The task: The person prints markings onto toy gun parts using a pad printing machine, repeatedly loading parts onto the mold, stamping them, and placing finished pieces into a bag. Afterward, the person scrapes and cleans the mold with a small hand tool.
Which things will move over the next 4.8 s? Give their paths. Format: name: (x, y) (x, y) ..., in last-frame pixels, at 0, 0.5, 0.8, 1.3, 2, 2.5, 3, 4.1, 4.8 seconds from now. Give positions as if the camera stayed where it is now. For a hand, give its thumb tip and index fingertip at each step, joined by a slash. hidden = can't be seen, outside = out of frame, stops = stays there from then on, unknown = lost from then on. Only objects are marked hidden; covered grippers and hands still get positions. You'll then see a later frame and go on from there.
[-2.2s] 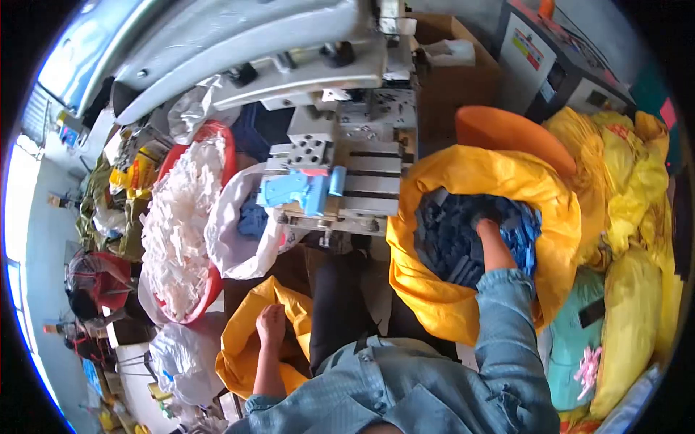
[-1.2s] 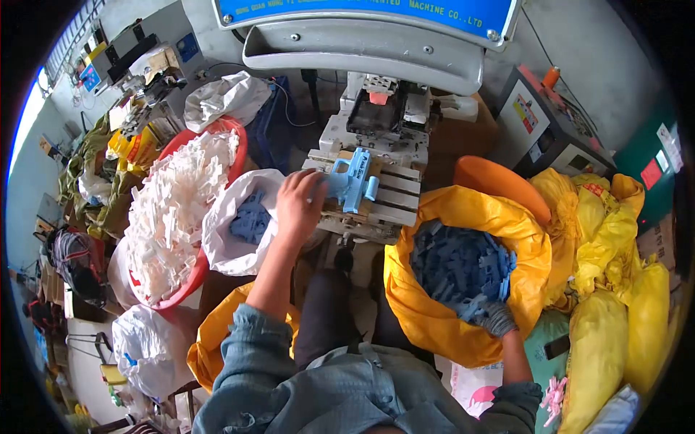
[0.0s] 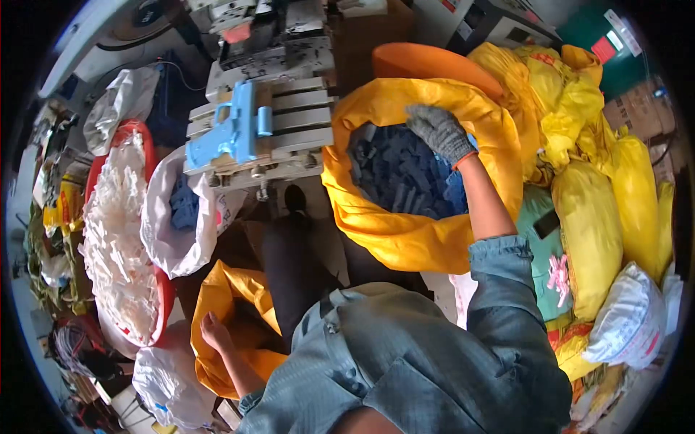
light blue toy gun shell: hidden hidden (409, 170) (399, 172) (386, 174) (323, 216) (405, 154) (311, 237) (369, 173)
left hand: (210, 312)/(209, 313) (232, 269)/(230, 267) (266, 256)/(265, 251) (296, 264)/(297, 259) (355, 228)/(342, 206) (286, 239)/(280, 228) (253, 231)/(261, 223) (288, 220)/(289, 215) (206, 173)/(196, 159)
right hand: (408, 129)/(403, 115) (404, 190)/(406, 183) (428, 182)/(426, 175) (410, 171)/(402, 157) (403, 171)/(403, 160) (362, 233)/(347, 205) (432, 181)/(405, 170) (307, 276)/(311, 238) (390, 198)/(366, 186)

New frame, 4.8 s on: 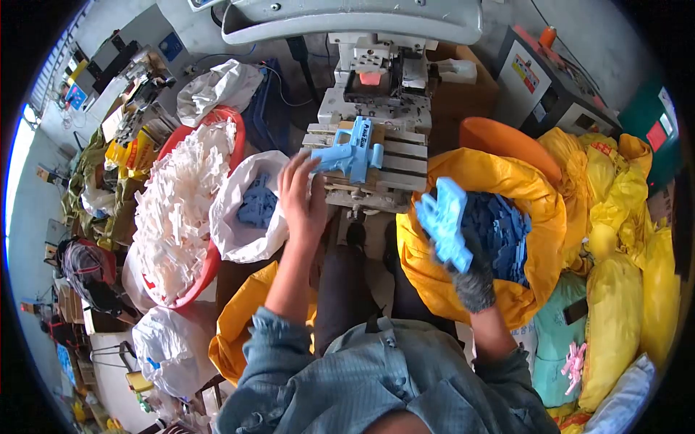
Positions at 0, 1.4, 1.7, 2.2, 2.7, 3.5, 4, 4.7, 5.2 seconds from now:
light blue toy gun shell: (445, 222) (347, 154) (347, 154) (347, 154) (347, 154) (347, 154) (347, 154) (260, 267) (266, 314)
light blue toy gun shell: hidden hidden hidden hidden hidden hidden (466, 228) (347, 149) (345, 211)
left hand: (323, 179)/(321, 165) (272, 285)/(269, 290) (284, 297)/(283, 299) (289, 301)/(287, 306) (299, 293)/(300, 297) (302, 251)/(301, 248) (300, 176)/(298, 164) (237, 270)/(240, 281) (248, 315)/(249, 324)
right hand: (457, 246)/(440, 233) (485, 233)/(484, 226) (407, 199)/(403, 193) (376, 213)/(368, 202) (500, 226)/(495, 213) (464, 258)/(467, 241) (478, 245)/(479, 237) (375, 163)/(369, 144) (384, 226)/(372, 205)

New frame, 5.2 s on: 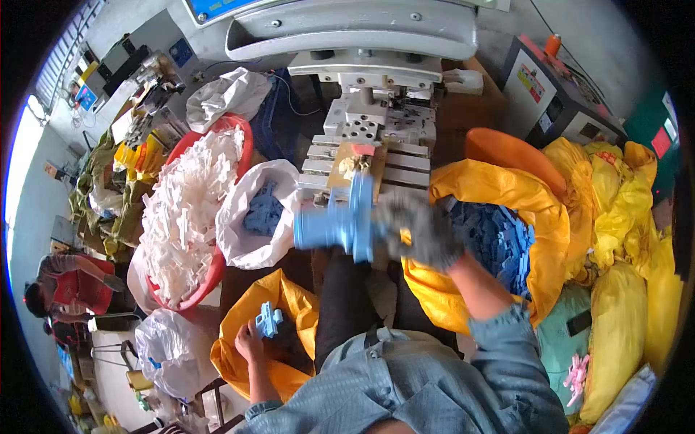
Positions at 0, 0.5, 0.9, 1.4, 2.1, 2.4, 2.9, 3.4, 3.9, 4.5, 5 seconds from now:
light blue toy gun shell: (345, 222) (357, 244) (349, 160) (350, 167) (350, 167) (350, 167) (350, 167) (350, 167) (357, 163) (269, 260) (277, 316)
light blue toy gun shell: hidden hidden hidden hidden hidden (479, 224) (474, 239) (468, 254) (492, 216) (348, 163) (354, 164)
left hand: (250, 321)/(251, 330) (263, 289)/(260, 287) (239, 235)/(269, 228) (151, 396)/(218, 417) (237, 310)/(299, 340) (314, 293)/(335, 314) (334, 288)/(347, 306) (339, 253)/(345, 269) (338, 160)/(335, 156) (246, 265)/(248, 269) (261, 314)/(261, 322)
right hand: (383, 237)/(371, 218) (402, 261)/(387, 234) (384, 176)/(372, 155) (419, 217)/(416, 196) (446, 197)/(453, 190) (486, 237)/(490, 235) (483, 255)/(480, 244) (484, 268)/(480, 253) (502, 243)/(501, 229) (378, 175)/(359, 162) (369, 168)/(373, 152)

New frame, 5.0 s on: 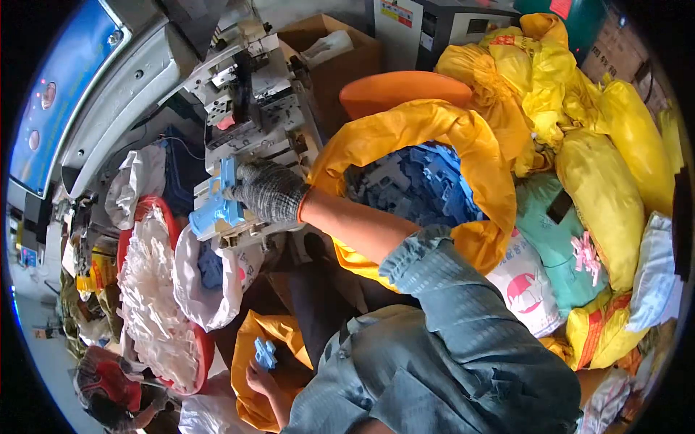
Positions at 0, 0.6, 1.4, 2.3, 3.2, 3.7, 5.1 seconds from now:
light blue toy gun shell: (219, 203) (203, 209) (257, 237) (215, 201) (225, 194) (210, 279) (207, 236)
left hand: (250, 360)/(256, 366) (261, 363)/(267, 370) (233, 319)/(234, 316) (193, 242)/(182, 232) (210, 203)/(209, 195) (186, 272)/(210, 273) (191, 258)/(195, 249)
right hand: (232, 199)/(232, 180) (227, 206)/(212, 203) (294, 244)/(279, 241) (251, 198)/(225, 191) (248, 195)/(235, 187) (215, 264)/(203, 251) (303, 252)/(293, 250)

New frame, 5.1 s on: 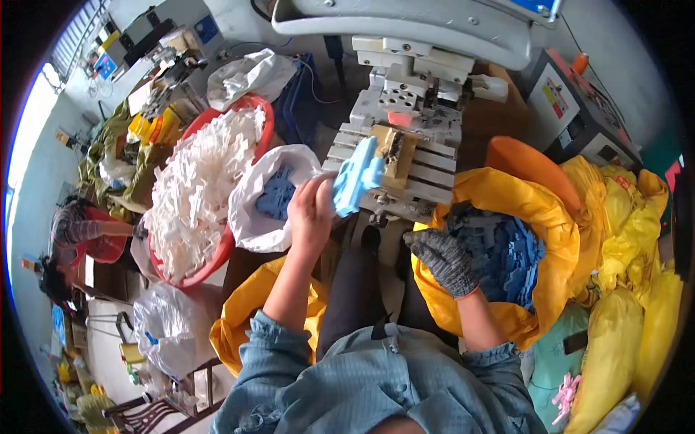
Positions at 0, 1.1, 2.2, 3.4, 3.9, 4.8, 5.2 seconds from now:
light blue toy gun shell: (356, 177) (376, 146) (311, 220) (383, 157) (382, 158) stops
left hand: (326, 183)/(332, 177) (363, 140)/(361, 139) (297, 236)/(319, 236) (369, 152)/(361, 144) (371, 158)/(364, 150) (295, 284)/(297, 281) (393, 274)/(395, 266)
right hand: (420, 248)/(412, 240) (400, 159)/(388, 144) (404, 246)/(397, 230) (414, 177)/(414, 150) (405, 171)/(402, 151) (501, 268)/(500, 261) (482, 258)/(489, 250)

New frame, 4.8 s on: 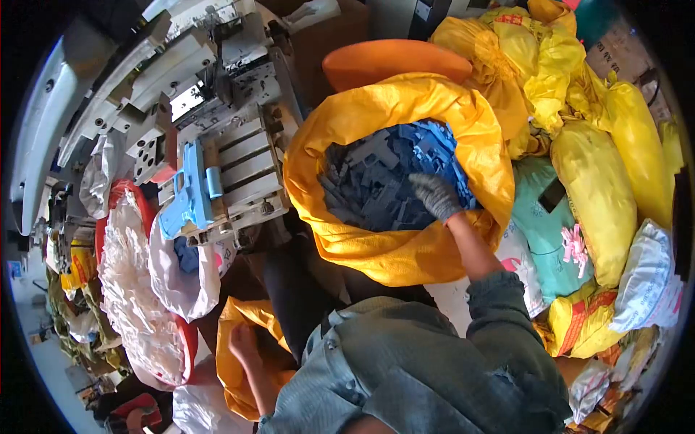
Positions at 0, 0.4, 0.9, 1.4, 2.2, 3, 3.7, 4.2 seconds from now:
light blue toy gun shell: hidden hidden hidden hidden hidden hidden (405, 216) (375, 159)
left hand: (242, 326)/(242, 322) (297, 274)/(293, 265) (380, 257)/(380, 245) (354, 244)/(356, 233) (345, 227)/(336, 204) (323, 331)/(321, 324) (261, 308)/(250, 309) (195, 290)/(194, 282)
right hand: (413, 186)/(409, 178) (390, 183)/(394, 169) (427, 262)/(423, 240) (415, 244)/(413, 221) (408, 149)/(416, 139) (442, 180)/(437, 175) (426, 226)/(424, 218) (401, 185)/(390, 166)

